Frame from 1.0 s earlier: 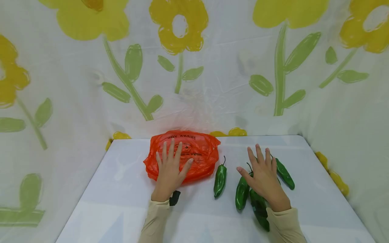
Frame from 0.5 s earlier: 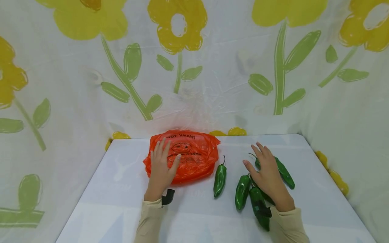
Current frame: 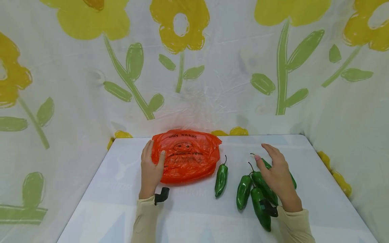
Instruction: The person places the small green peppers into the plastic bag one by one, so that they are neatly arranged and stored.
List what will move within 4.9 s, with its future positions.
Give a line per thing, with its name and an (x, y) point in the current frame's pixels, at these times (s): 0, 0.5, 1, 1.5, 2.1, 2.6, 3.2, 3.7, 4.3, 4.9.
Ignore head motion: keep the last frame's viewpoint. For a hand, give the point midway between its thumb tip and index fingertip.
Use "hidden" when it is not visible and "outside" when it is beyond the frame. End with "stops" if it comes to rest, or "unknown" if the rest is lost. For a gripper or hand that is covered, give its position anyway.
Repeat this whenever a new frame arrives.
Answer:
small green pepper: (293, 182) (293, 182) (293, 182) (293, 182) (293, 182) (293, 182) (293, 182) (280, 172) (279, 170) (275, 167)
left hand: (157, 146) (149, 151) (147, 157) stops
right hand: (258, 152) (266, 150) (275, 149) (284, 150) (294, 158) (293, 166) (291, 170) (288, 172) (288, 169) (284, 166)

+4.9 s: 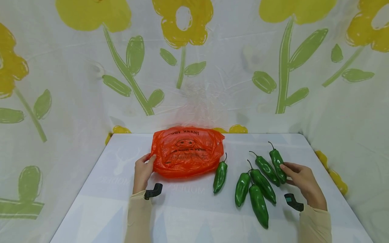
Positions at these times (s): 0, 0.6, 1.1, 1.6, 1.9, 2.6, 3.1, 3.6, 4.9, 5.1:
small green pepper: (278, 166) (273, 161) (265, 157) (245, 154) (235, 151) (215, 147) (202, 146) (193, 147) (176, 152) (173, 152)
right hand: (283, 165) (277, 162) (270, 156) (251, 151) (240, 148) (218, 145) (205, 144) (195, 145) (177, 150) (174, 151)

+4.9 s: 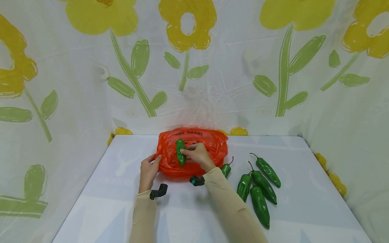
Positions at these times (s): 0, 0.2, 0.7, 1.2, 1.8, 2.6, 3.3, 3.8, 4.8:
small green pepper: (181, 153) (178, 153) (174, 155) stops
right hand: (180, 151) (178, 152) (174, 154) (173, 155) (172, 157) (172, 160) (175, 155) (182, 146) (237, 139)

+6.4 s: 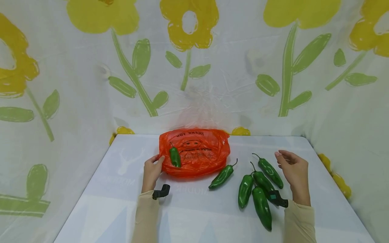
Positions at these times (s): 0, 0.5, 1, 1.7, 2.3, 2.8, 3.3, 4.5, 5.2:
small green pepper: (270, 173) (270, 173) (270, 173) (270, 173) (270, 173) (269, 173) (268, 172) (266, 165) (260, 162)
right hand: (278, 152) (280, 157) (279, 161) (277, 165) (275, 169) (274, 172) (274, 171) (271, 165) (264, 161)

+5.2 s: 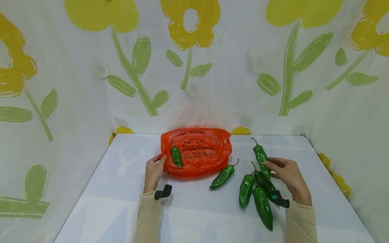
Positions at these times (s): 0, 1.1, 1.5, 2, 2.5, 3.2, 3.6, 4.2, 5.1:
small green pepper: (262, 161) (242, 157) (232, 154) (221, 151) (214, 150) (205, 149) (201, 149) (195, 150) (190, 151)
right hand: (266, 161) (244, 156) (234, 152) (223, 150) (215, 149) (206, 148) (201, 148) (196, 149) (191, 150)

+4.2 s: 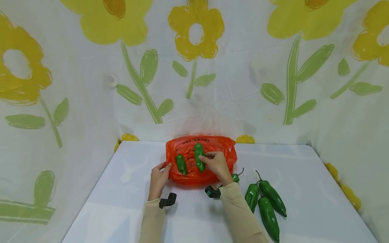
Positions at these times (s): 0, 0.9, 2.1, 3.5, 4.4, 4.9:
small green pepper: (199, 157) (195, 158) (191, 163) stops
right hand: (200, 156) (195, 158) (191, 165) (188, 166) (193, 157) (209, 151)

